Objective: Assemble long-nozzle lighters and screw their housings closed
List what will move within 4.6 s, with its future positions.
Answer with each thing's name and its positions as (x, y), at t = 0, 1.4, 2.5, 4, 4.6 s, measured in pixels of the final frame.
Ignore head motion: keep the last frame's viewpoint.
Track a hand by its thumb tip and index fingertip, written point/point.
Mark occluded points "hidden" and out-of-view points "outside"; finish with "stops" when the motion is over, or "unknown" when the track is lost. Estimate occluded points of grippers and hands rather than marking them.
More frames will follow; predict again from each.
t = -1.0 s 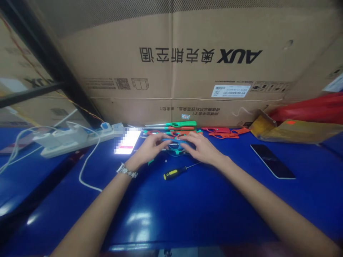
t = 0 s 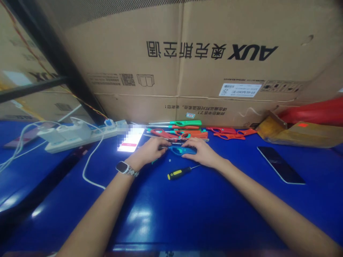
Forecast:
blue long-nozzle lighter: (180, 151) (180, 150) (185, 152) (178, 148) (188, 143)
blue lighter housing half: (183, 150) (183, 148) (188, 151) (179, 162) hidden
left hand: (167, 149)/(172, 147) (171, 150)/(170, 146) (180, 153)/(182, 150) (184, 125)/(188, 131) (189, 148)/(190, 149)
right hand: (183, 156)/(182, 148) (185, 153)/(183, 147) (188, 155)/(188, 153) (176, 153)/(184, 157) (195, 136)/(194, 141)

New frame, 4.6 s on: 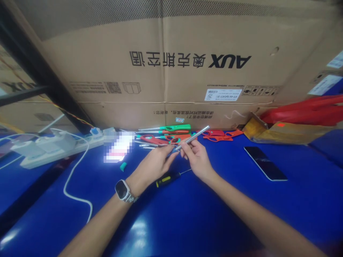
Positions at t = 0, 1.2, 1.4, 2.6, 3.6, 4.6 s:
blue long-nozzle lighter: (176, 148) (163, 148) (143, 146) (162, 156) (161, 157) (170, 156)
small green nozzle collar: hidden hidden hidden (192, 140) (190, 144) (168, 158)
left hand: (177, 154)/(179, 155) (166, 148)/(164, 150) (148, 145)/(147, 148) (165, 157)/(162, 158) (163, 159)/(160, 161) (167, 161)/(169, 150)
right hand: (181, 142)/(182, 147) (176, 143)/(175, 144) (162, 154)/(160, 152) (190, 138)/(187, 142) (185, 145)/(189, 144) (165, 150)/(175, 158)

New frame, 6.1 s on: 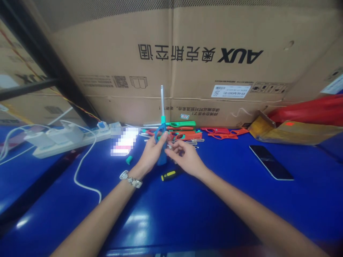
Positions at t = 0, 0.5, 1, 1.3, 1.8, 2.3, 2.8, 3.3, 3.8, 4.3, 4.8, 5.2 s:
blue long-nozzle lighter: (162, 141) (162, 147) (166, 142) (168, 146) (168, 147) (172, 150) (177, 149) (185, 146) (176, 149) (176, 152) stops
blue lighter housing half: (162, 153) (163, 156) (171, 147) (174, 148) (174, 149) (176, 152) (181, 152) (189, 148) (181, 150) (181, 140) (178, 134) (194, 145)
small green nozzle collar: (163, 119) (158, 122) (150, 123) (146, 134) (143, 135) (159, 139) (135, 126) (127, 125) hidden hidden hidden hidden
left hand: (169, 132)/(171, 139) (158, 128)/(169, 138) (167, 134)/(167, 134) (168, 139)/(165, 136) (166, 137)/(162, 137) (168, 137)/(173, 143) (136, 120)/(145, 124) (129, 119)/(138, 123) (169, 154)/(165, 149) (164, 146)/(169, 139) (161, 149)/(166, 145) (158, 152)/(165, 150)
right hand: (165, 151)/(172, 153) (169, 150)/(168, 153) (172, 152)/(170, 144) (177, 152)/(173, 140) (176, 161)/(176, 140) (175, 159)/(172, 141) (179, 159)/(174, 147) (186, 155)/(182, 148) (180, 158)/(179, 148) (178, 141)/(173, 139) (177, 135)/(179, 130) (182, 150)/(182, 148)

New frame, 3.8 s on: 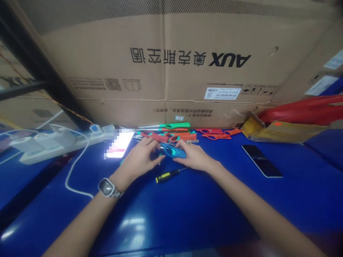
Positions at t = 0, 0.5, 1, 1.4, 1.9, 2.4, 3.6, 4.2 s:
blue long-nozzle lighter: (171, 151) (171, 154) (171, 156) (169, 155) (165, 153) stops
blue lighter housing half: (176, 151) (175, 142) (173, 136) (187, 147) stops
left hand: (164, 156)/(161, 151) (159, 148)/(164, 141) (156, 152)/(161, 147) (153, 154)/(161, 152) (155, 152)/(162, 152) (158, 153)/(163, 150) (162, 153)/(165, 153) (161, 155)/(161, 155)
right hand: (175, 160)/(174, 150) (173, 143)/(168, 141) (173, 136)/(174, 132) (177, 151)/(177, 150) (166, 155)/(164, 154) (167, 153)/(163, 152) (165, 156)/(166, 155) (165, 156)/(164, 155)

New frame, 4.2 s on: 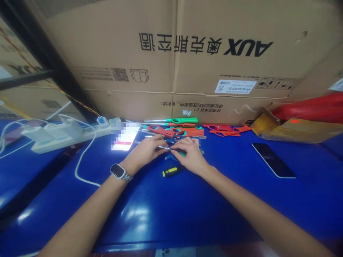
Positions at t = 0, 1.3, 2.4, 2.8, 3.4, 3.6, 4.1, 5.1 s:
left hand: (167, 150)/(168, 149) (167, 145)/(168, 146) (166, 157)/(167, 156) (164, 153)/(168, 153) (164, 153)/(165, 155) (164, 153)/(165, 155) (162, 152)/(165, 152) (161, 151)/(163, 155)
right hand: (172, 151)/(170, 150) (172, 157)/(163, 151) (174, 154)/(170, 151) (176, 154)/(173, 149) (177, 152)/(175, 153) (178, 152)/(177, 154) (178, 155)/(174, 155) (177, 155)/(172, 153)

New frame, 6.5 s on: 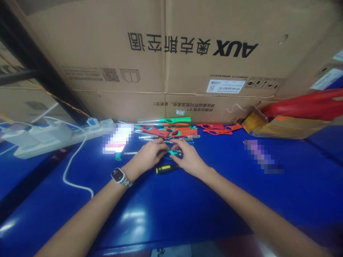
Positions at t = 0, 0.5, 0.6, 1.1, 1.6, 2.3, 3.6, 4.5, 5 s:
left hand: (166, 151)/(171, 150) (164, 152)/(166, 155) (164, 152)/(166, 155) (167, 155)/(167, 152) (171, 160)/(171, 156) stops
right hand: (172, 156)/(169, 142) (172, 156)/(168, 143) (172, 156)/(169, 143) (171, 156)/(169, 146) (173, 157)/(169, 145) (182, 152)/(178, 150) (187, 156)/(178, 149) (180, 142)/(176, 140) (184, 154)/(180, 152)

